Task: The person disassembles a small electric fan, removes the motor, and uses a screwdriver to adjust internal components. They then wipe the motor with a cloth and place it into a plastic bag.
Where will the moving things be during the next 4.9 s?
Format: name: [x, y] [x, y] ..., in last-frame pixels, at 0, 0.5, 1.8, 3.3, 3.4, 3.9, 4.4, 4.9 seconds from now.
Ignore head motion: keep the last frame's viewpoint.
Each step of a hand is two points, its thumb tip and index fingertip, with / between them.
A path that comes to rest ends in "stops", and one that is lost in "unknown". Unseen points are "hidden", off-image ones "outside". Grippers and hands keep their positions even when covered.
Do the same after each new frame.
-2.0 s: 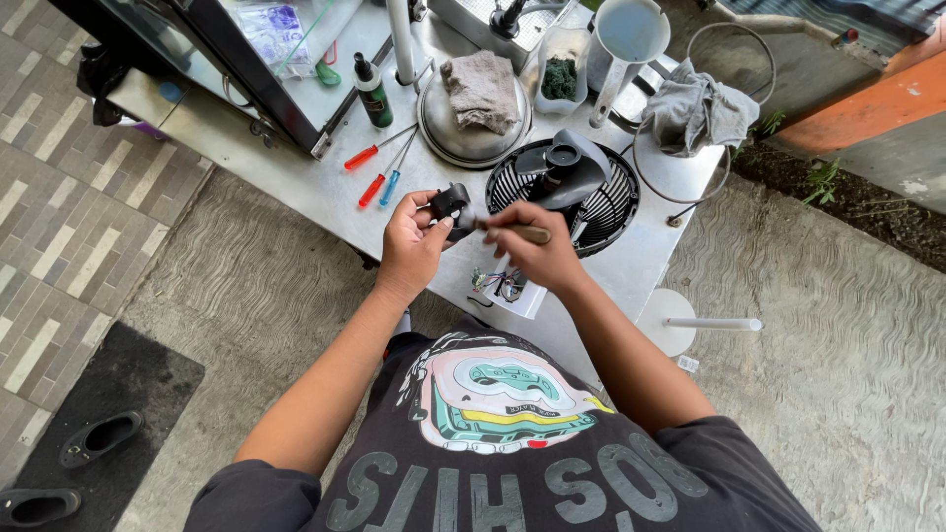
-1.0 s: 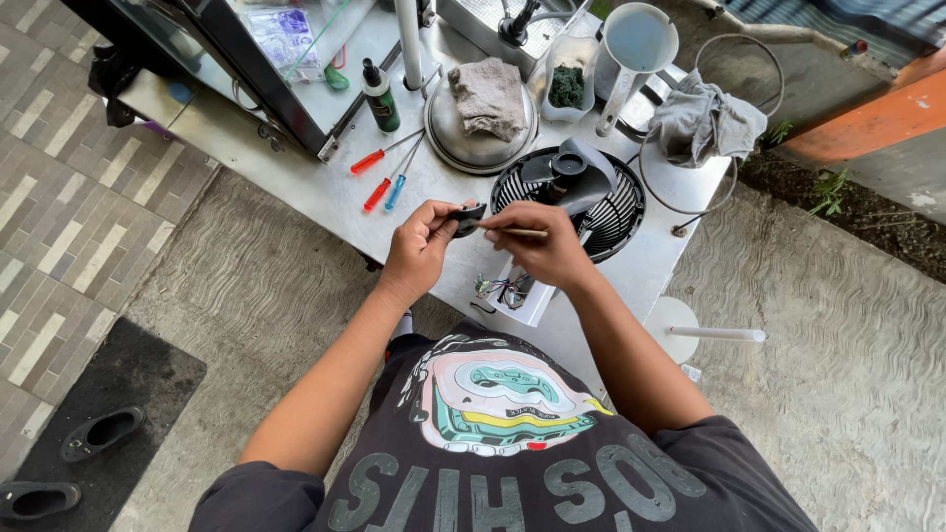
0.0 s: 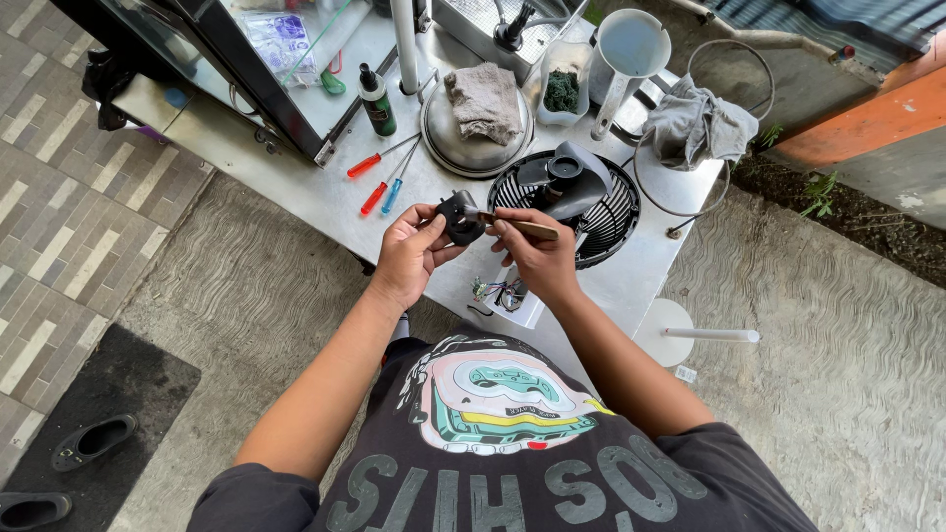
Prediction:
small black plastic housing: [460, 219] [463, 218] [399, 225] [394, 187] [401, 191] [380, 198] [401, 177] [402, 190]
wooden-handled brush: [517, 226] [511, 230] [435, 223] [390, 212] stops
beige wiping cloth: [483, 102] [483, 102] [483, 102] [469, 179] [466, 180] [381, 204] [386, 214] [398, 196]
left hand: [438, 218]/[441, 214] [446, 220]/[449, 217] [381, 222]/[384, 222] [378, 175]/[406, 178] [392, 181]/[413, 185] [377, 183]/[395, 189] [385, 177]/[400, 178] [399, 185]/[417, 193]
right hand: [500, 225]/[495, 212] [495, 229]/[488, 222] [456, 225]/[459, 219] [475, 181]/[511, 168] [467, 189]/[502, 174] [381, 248]/[387, 222] [401, 224]/[419, 196] [417, 186]/[427, 181]

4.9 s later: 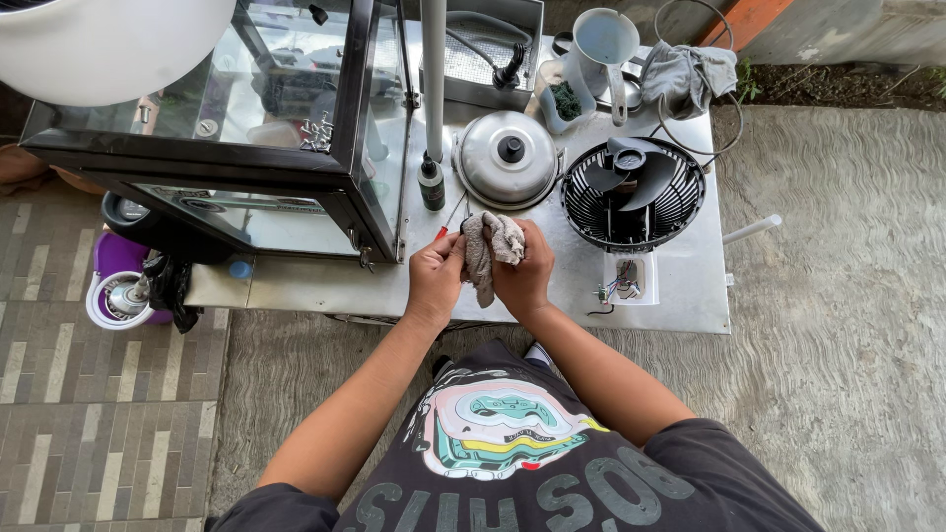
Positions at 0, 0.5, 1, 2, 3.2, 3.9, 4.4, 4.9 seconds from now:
small black plastic housing: [462, 242] [470, 253] [442, 238] [508, 239] [484, 231] [496, 235] [504, 238] [490, 234]
beige wiping cloth: [491, 248] [550, 217] [497, 277] [551, 223] [532, 258] [567, 264] [585, 237] [542, 255]
left hand: [463, 238]/[480, 239] [457, 249]/[469, 249] [429, 234]/[440, 232] [501, 234]/[498, 226] [474, 228]/[470, 230] [508, 228]/[519, 215] [482, 221]/[492, 201] [467, 223]/[481, 200]
right hand: [490, 232]/[500, 224] [538, 220]/[559, 211] [486, 277]/[491, 259] [544, 252]/[550, 229] [540, 287]/[531, 280] [550, 271]/[559, 251] [567, 248]/[579, 216] [542, 289]/[530, 270]

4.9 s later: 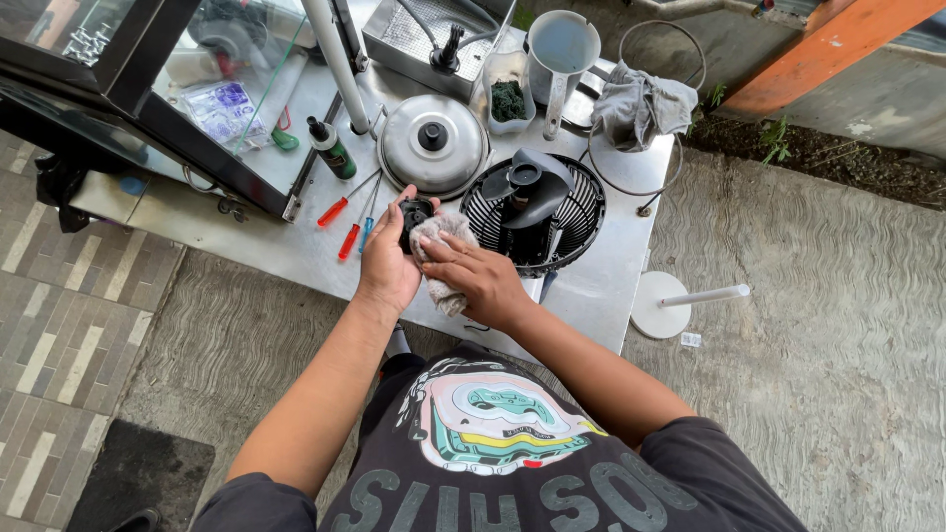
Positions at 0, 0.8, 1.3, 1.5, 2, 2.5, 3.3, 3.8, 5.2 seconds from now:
small black plastic housing: [414, 223] [384, 214] [392, 231] [394, 238] [381, 240] [367, 242] [354, 218] [351, 185] outside
beige wiping cloth: [443, 254] [434, 276] [426, 251] [431, 262] [423, 252] [449, 265] [458, 136] [473, 131] [473, 131]
left hand: [389, 206]/[414, 188] [361, 204]/[375, 185] [389, 218]/[428, 212] [366, 211]/[407, 205] [375, 216]/[419, 208] [370, 229]/[366, 207] [373, 222]/[387, 210] [367, 209]/[372, 167] [264, 104]/[266, 81]
right hand: [441, 288]/[429, 266] [438, 292]/[424, 266] [427, 275]/[412, 233] [443, 299]/[412, 261] [422, 281]/[406, 244] [451, 279]/[439, 250] [460, 155]/[454, 126] [428, 202]/[419, 184] [340, 77]/[329, 57]

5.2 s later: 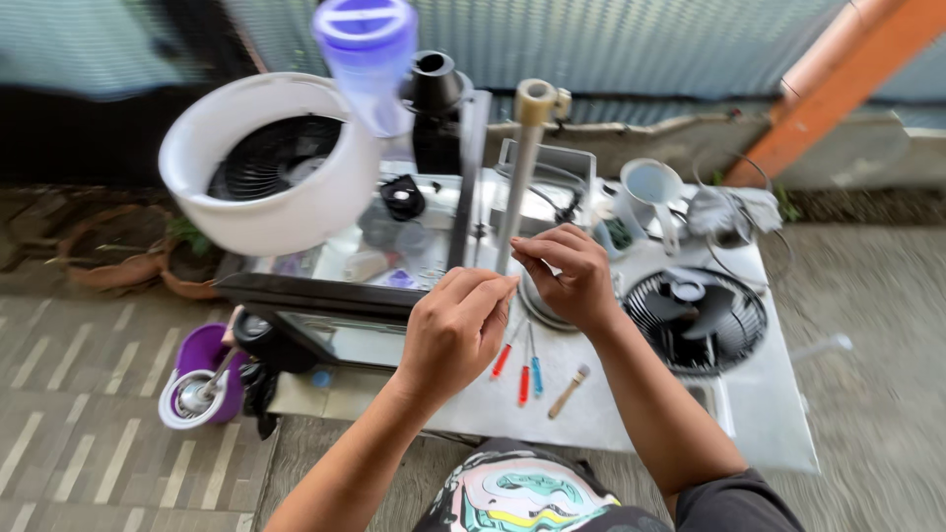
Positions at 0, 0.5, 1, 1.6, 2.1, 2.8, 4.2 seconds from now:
small fan with black grille and white base: [693, 325] [693, 325] [693, 325] [700, 314] [719, 320] [711, 320] [710, 326]
left hand: [504, 296]/[511, 281] [611, 332]/[618, 321] [630, 379]/[610, 376] [644, 399]/[634, 389] [668, 384]/[651, 367] [653, 382]/[645, 374] [618, 407]/[616, 374]
right hand: [519, 253]/[515, 243] [679, 320]/[685, 312] [699, 363]/[700, 358] [671, 393]/[676, 360] [673, 387]/[666, 371] [664, 389]/[666, 365] [706, 370]/[722, 351]

